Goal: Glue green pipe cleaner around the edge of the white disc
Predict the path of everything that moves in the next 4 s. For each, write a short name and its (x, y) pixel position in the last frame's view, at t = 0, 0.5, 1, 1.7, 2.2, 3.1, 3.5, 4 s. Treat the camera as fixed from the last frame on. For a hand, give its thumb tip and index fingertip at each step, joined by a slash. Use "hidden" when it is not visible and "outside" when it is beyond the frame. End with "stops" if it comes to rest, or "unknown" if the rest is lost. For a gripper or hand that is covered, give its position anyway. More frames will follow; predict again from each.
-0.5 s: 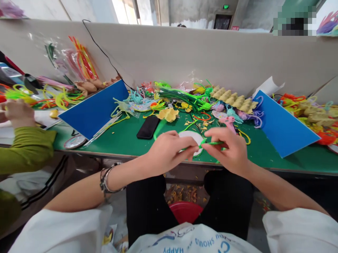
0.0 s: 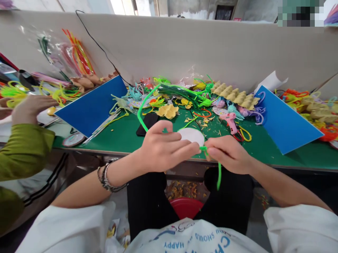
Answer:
long green pipe cleaner: (203, 149) (206, 150) (201, 146) (204, 147) (200, 149) (203, 169) (200, 162) (199, 166)
left hand: (196, 148)/(194, 155) (200, 148)/(198, 156) (201, 144)/(195, 155) (200, 146)/(193, 155) (206, 150)/(200, 167) (196, 164)/(197, 164) (202, 162)/(199, 184) (195, 165)/(188, 169)
right hand: (205, 149)/(209, 161) (200, 142)/(214, 156) (204, 146)/(206, 152) (204, 147)/(216, 161) (208, 155)/(203, 159) (203, 167)/(214, 183) (210, 163)/(204, 163) (203, 170)/(206, 174)

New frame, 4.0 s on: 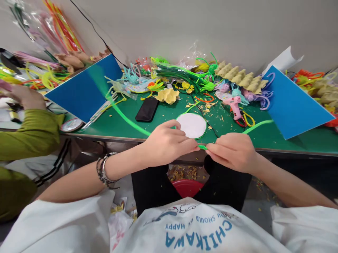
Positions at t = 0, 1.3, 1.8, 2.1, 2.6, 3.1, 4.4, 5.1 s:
long green pipe cleaner: (202, 148) (150, 95) (182, 96) (188, 101) (182, 102) (187, 105) (185, 103) (202, 117)
red and yellow scissors: (243, 119) (242, 118) (227, 114) (217, 111) (198, 105) (200, 115) (199, 117) (225, 102)
left hand: (199, 146)/(191, 151) (153, 107)/(155, 113) (186, 100)/(186, 101) (190, 105)/(191, 107) (183, 104)/(188, 101) (188, 109)/(189, 108) (186, 108)/(186, 117) (202, 120)/(206, 126)
right hand: (207, 151)/(209, 155) (241, 118)/(242, 117) unknown

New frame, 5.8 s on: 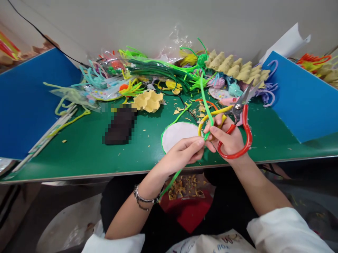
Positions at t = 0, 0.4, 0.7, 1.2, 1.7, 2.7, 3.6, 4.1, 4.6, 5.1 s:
long green pipe cleaner: (207, 136) (198, 128) (179, 121) (182, 121) (181, 120) (141, 93) (131, 163) stops
white disc with green rim: (181, 138) (181, 138) (181, 138) (181, 138) (181, 138) (181, 138) (182, 141) (182, 133) (193, 122) (187, 133)
red and yellow scissors: hidden (231, 109) (183, 134) (172, 138) (177, 139) (206, 123) (227, 140) stops
left hand: (208, 138)/(212, 155) (192, 133)/(196, 141) (176, 126)/(180, 133) (175, 132)/(180, 145) (173, 132)/(177, 150) (139, 95)/(148, 103) (176, 130)/(173, 123) (173, 115)/(175, 111) (178, 118)/(181, 116) (168, 143)/(163, 147)
right hand: (208, 127)/(218, 124) (220, 119)/(219, 125) (194, 142)/(207, 135) (192, 138)/(205, 139) (193, 140)/(207, 141) (204, 127)/(209, 127) (188, 140)/(193, 126) (189, 132)/(195, 111) (209, 121)/(208, 115) (209, 126)/(207, 118)

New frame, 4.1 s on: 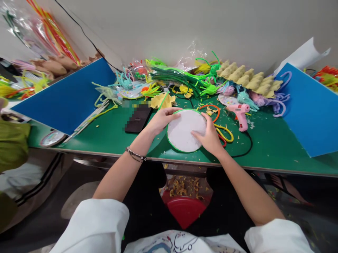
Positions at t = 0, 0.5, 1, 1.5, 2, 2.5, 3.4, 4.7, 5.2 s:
white disc with green rim: (186, 131) (194, 119) (188, 128) (180, 139) (173, 134) (174, 132) (168, 125) (171, 130) (173, 130)
red and yellow scissors: (219, 131) (219, 131) (219, 131) (219, 131) (208, 129) (210, 128) (192, 128) (192, 131) (193, 132)
left hand: (181, 115)/(184, 111) (182, 114)/(185, 112) (172, 133)/(168, 137) (171, 138)/(167, 124) (163, 131)/(167, 126) (166, 136)/(169, 132) (163, 140)/(167, 129) (164, 143)/(170, 133) (167, 145)/(172, 135)
right hand: (193, 131)/(201, 113) (210, 121)/(210, 116) (209, 124)/(209, 118) (186, 148)/(183, 131) (209, 127)/(212, 125) (218, 134)/(218, 132) (192, 141)/(206, 138) (187, 145)/(203, 137) (190, 140)/(204, 138)

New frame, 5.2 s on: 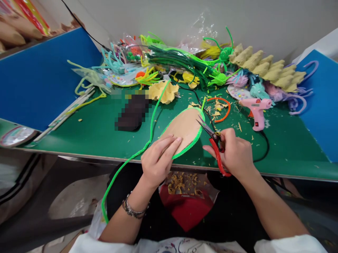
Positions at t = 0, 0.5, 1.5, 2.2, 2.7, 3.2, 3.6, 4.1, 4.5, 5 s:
white disc with green rim: (182, 132) (179, 132) (187, 132) (178, 122) (176, 123) (176, 113) (180, 121) (193, 131) (191, 133) (176, 120)
red and yellow scissors: (215, 138) (216, 135) (224, 137) (217, 133) (214, 132) (215, 132) (215, 133) (231, 142) (231, 142) (216, 134)
left hand: (172, 148)/(183, 139) (170, 146)/(180, 134) (176, 131)/(180, 128) (151, 123)/(156, 119) (157, 125)/(164, 121) (161, 127)/(163, 127) (171, 133)/(168, 136) (189, 152)/(183, 149) (184, 143)/(180, 147) (175, 118)/(169, 136)
right hand: (203, 145)/(218, 141) (205, 138)/(220, 139) (208, 145)/(224, 132) (216, 136)/(223, 129) (219, 139)/(222, 133) (220, 140)/(221, 132) (219, 139)/(221, 131) (195, 160)/(198, 131) (200, 149)/(186, 141) (221, 142)/(223, 137)

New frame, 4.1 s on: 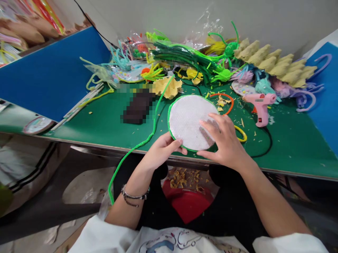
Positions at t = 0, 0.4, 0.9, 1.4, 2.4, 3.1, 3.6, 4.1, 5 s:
white disc with green rim: (194, 124) (192, 125) (177, 111) (182, 107) (190, 107) (190, 108) (188, 110) (185, 112) (186, 109)
red and yellow scissors: (232, 134) (232, 134) (217, 128) (244, 118) (199, 126) (198, 128) (199, 128) (201, 135) (205, 138)
left hand: (189, 142)/(184, 140) (184, 133)/(181, 139) (176, 109)/(170, 127) (176, 102)/(170, 121) (192, 126)/(191, 124) (195, 128)/(188, 133) (189, 123)/(188, 139) (182, 113)/(180, 130) (183, 116)/(183, 131)
right hand: (195, 152)/(198, 124) (200, 141)/(187, 133) (223, 137)/(225, 132) (240, 123)/(248, 121) (197, 138)/(205, 132) (196, 142)/(204, 136) (196, 142)/(203, 136) (201, 144)/(209, 139) (205, 144)/(215, 147)

